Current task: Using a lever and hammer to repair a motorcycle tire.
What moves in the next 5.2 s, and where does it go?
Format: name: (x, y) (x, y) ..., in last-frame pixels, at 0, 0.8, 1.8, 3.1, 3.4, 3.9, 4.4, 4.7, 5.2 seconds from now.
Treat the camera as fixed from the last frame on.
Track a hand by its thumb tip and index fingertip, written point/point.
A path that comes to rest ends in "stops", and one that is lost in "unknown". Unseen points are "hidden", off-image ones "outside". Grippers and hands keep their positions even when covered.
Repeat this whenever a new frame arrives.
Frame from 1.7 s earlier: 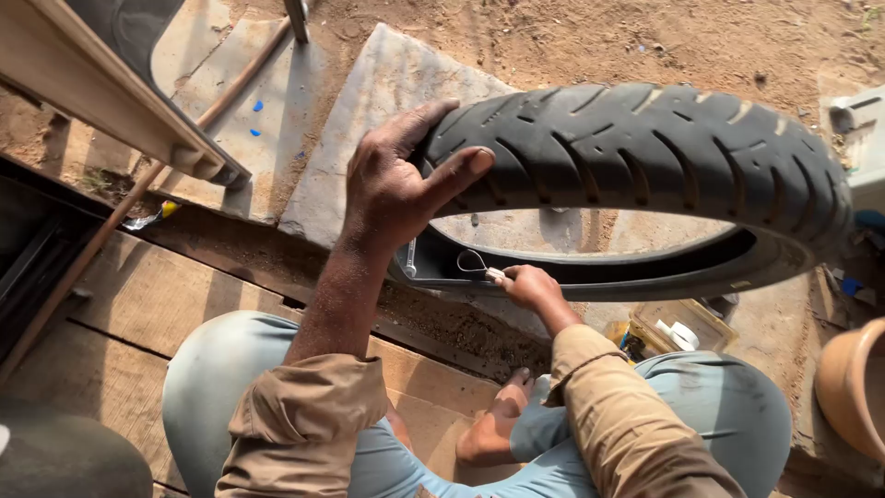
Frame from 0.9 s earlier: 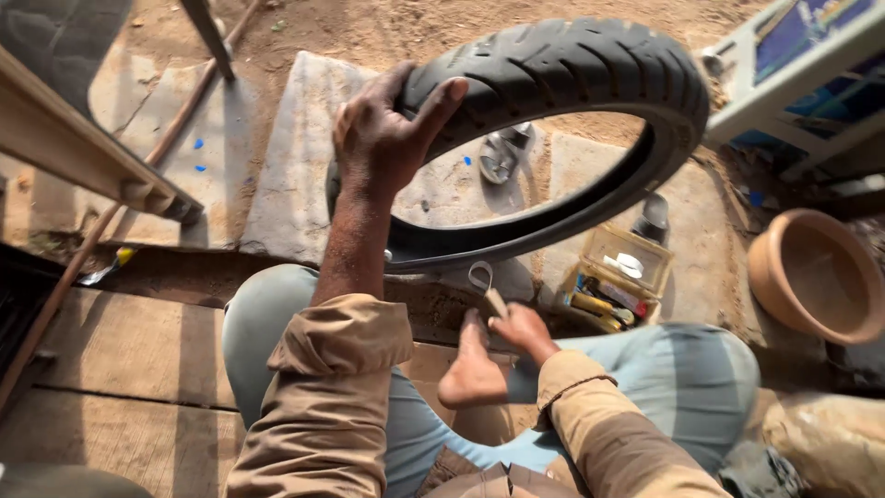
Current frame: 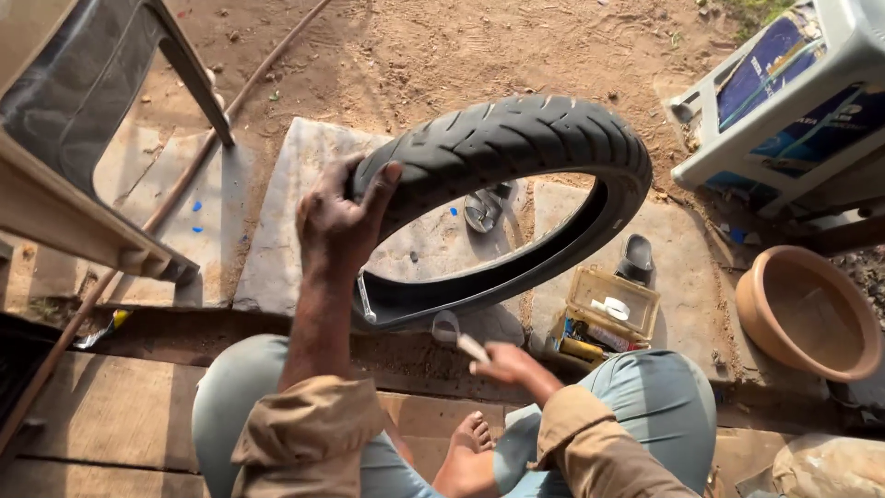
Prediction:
black motorcycle tire: (498, 194) (509, 180) (492, 169) (506, 180) (513, 175) (504, 193) (495, 171) (484, 161) (499, 141)
wooden-handled metal loop scraper: (463, 342) (481, 293) (468, 271) stops
left hand: (392, 171)/(361, 162) (411, 143)/(381, 149) (363, 141)/(360, 142) (384, 149)/(364, 148) (375, 161)/(363, 162) (374, 167)/(366, 174) (359, 148)/(350, 154) (355, 153)/(345, 156) (356, 144)/(345, 143)
right hand: (472, 368)/(486, 360) (492, 322)/(510, 334) (581, 329)/(578, 321) (555, 324)/(548, 321) (504, 294)/(498, 287) (441, 311)/(433, 310) (444, 320)/(439, 315) (430, 283)/(429, 279) (421, 280)/(422, 277)

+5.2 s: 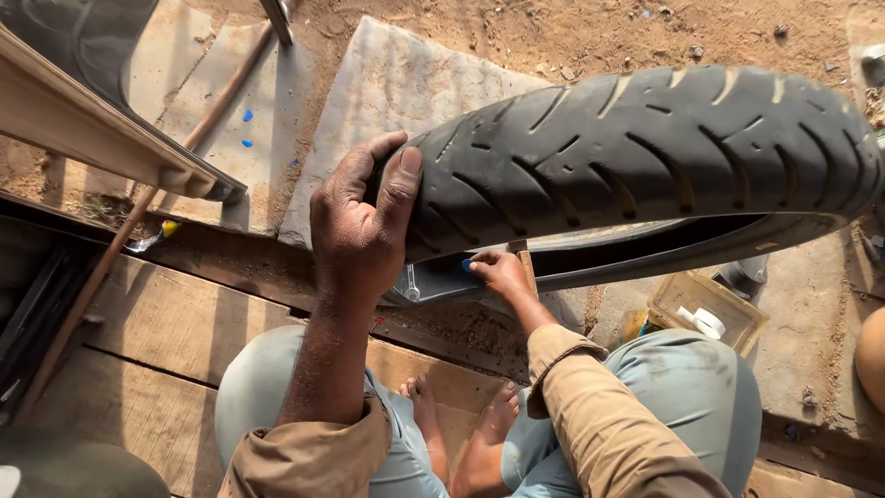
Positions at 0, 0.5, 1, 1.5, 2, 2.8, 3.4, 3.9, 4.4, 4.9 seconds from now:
black motorcycle tire: (629, 180) (619, 161) (610, 155) (600, 157) (596, 156) (599, 157) (621, 152) (598, 162) (609, 168) (584, 179)
left hand: (413, 156)/(399, 140) (465, 137)/(436, 124) (456, 137)/(430, 124) (456, 138)/(430, 123) (454, 137)/(428, 123) (448, 139)/(426, 125) (410, 139)/(404, 124) (349, 150)/(368, 138) (343, 147)/(363, 135) (325, 164)/(349, 150)
right hand: (471, 265)/(472, 260) (457, 272)/(459, 266) (462, 276)/(456, 264) (464, 279)/(453, 267) (461, 278)/(452, 265) (463, 282)/(453, 273) (463, 283)/(450, 271) (457, 285)/(449, 274) (479, 269)/(467, 256) (536, 312)/(528, 294)

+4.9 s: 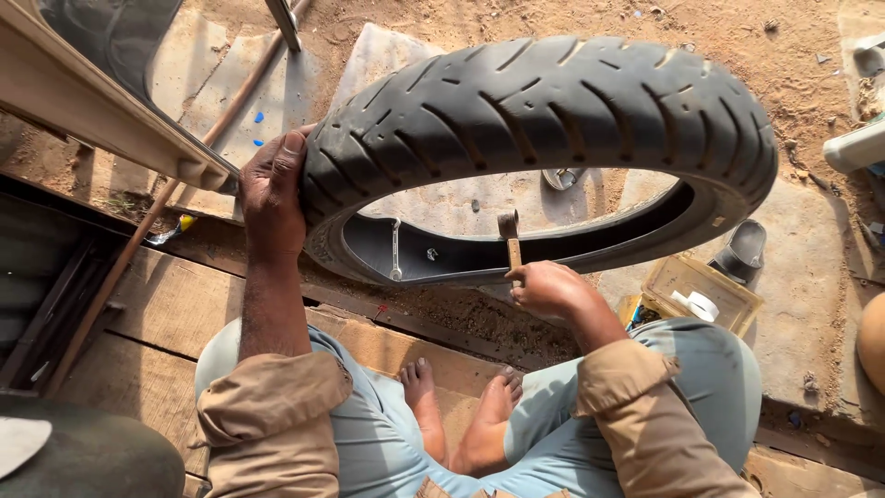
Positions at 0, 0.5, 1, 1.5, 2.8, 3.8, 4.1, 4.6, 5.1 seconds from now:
black motorcycle tire: (532, 152) (513, 159) (519, 158) (530, 164) (528, 136) (520, 160) (515, 151) (518, 151) (551, 168)
left hand: (292, 137)/(320, 128) (266, 151)/(297, 157) (266, 147)/(298, 149) (277, 150)/(308, 149) (318, 125)/(338, 118) (313, 116)/(335, 115) (304, 129)/(328, 130) (301, 122)/(316, 124) (344, 130)/(352, 129)
right hand: (513, 291)/(509, 277) (513, 288)/(514, 272) (475, 303)/(468, 266) (457, 302)/(446, 264) (440, 260)/(448, 262) (628, 302)/(635, 297) (676, 302)/(677, 306) (595, 290)/(596, 292) (501, 295)/(528, 271)

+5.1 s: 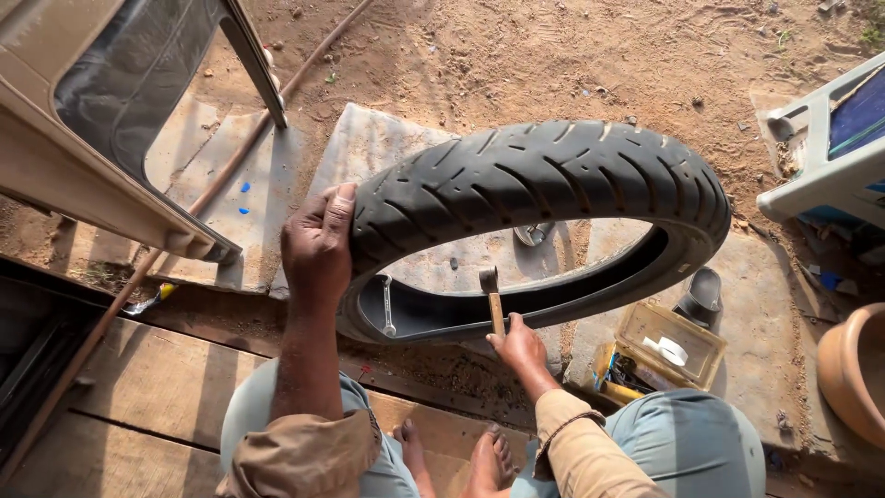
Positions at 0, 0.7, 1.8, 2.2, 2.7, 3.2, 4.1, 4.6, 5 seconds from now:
black motorcycle tire: (532, 214) (532, 218) (537, 202) (531, 198) (527, 191) (520, 186) (543, 200) (534, 195) (532, 191)
wooden-handled metal loop scraper: (495, 306) (494, 298) (453, 318) (435, 325) (427, 321) (427, 321) (449, 312) (438, 302) (440, 300)
left hand: (345, 188)/(350, 186) (356, 199)/(356, 189) (359, 188)/(360, 181) (371, 189)/(362, 179) (373, 189)/(364, 181) (375, 189)/(365, 179) (365, 194)/(360, 182) (368, 195)/(361, 183) (371, 198)/(361, 181)
right hand: (489, 334)/(513, 310) (489, 320)/(493, 319) (462, 327)/(470, 334) (445, 318)/(436, 332) (432, 315)/(426, 331) (428, 315)/(426, 333) (454, 327)/(464, 335) (446, 317)/(462, 318) (443, 317)/(461, 317)

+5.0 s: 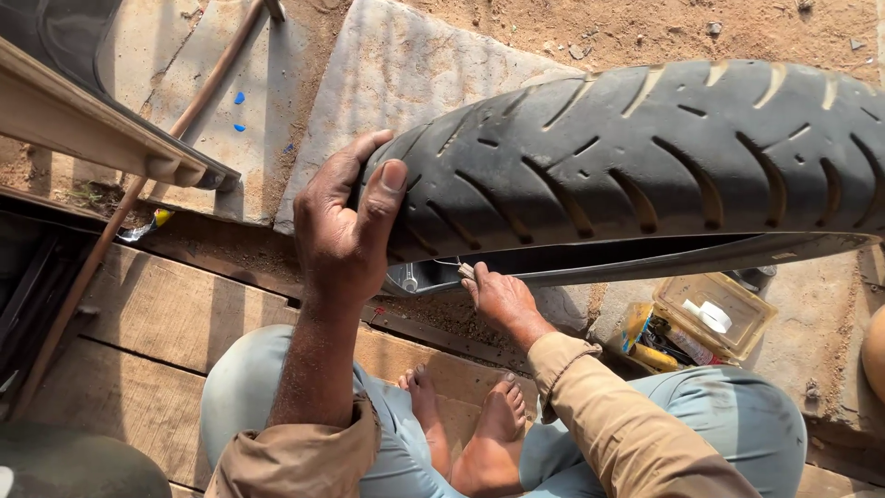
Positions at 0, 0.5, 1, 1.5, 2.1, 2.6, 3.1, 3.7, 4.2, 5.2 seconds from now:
black motorcycle tire: (629, 173) (639, 183) (629, 184) (631, 188) (633, 191) (632, 188) (618, 181) (634, 188) stops
left hand: (400, 170)/(384, 136) (370, 186)/(362, 147) (377, 173)/(369, 143) (365, 184)/(359, 147) (367, 179)/(363, 146) (356, 183)/(356, 150) (355, 170)/(359, 149) (361, 178)/(360, 147) (363, 173)/(360, 144) (365, 167)/(363, 140)

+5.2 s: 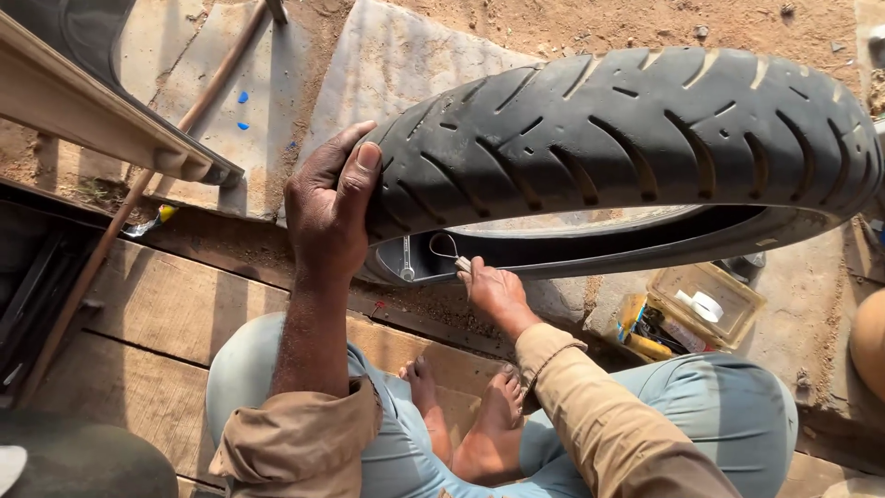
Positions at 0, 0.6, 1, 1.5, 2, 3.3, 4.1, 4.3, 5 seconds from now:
wooden-handled metal loop scraper: (462, 261) (465, 261) (468, 262) (462, 262) (467, 266) (492, 291) (478, 261) (469, 263) (505, 259)
left hand: (371, 149)/(369, 126) (368, 153)/(369, 129) (372, 155)/(369, 131) (372, 151)/(367, 125) (358, 154)/(362, 130) (363, 138)/(374, 120) (377, 134)/(377, 116) (376, 130)/(376, 112) (382, 136)/(382, 118)
right hand: (461, 271)/(478, 271) (464, 271)/(483, 275) (467, 273)/(485, 276) (461, 269)/(479, 272) (467, 275)/(484, 279) (499, 303)/(501, 289) (486, 270)/(488, 262) (477, 270)/(480, 256) (511, 261)/(514, 248)

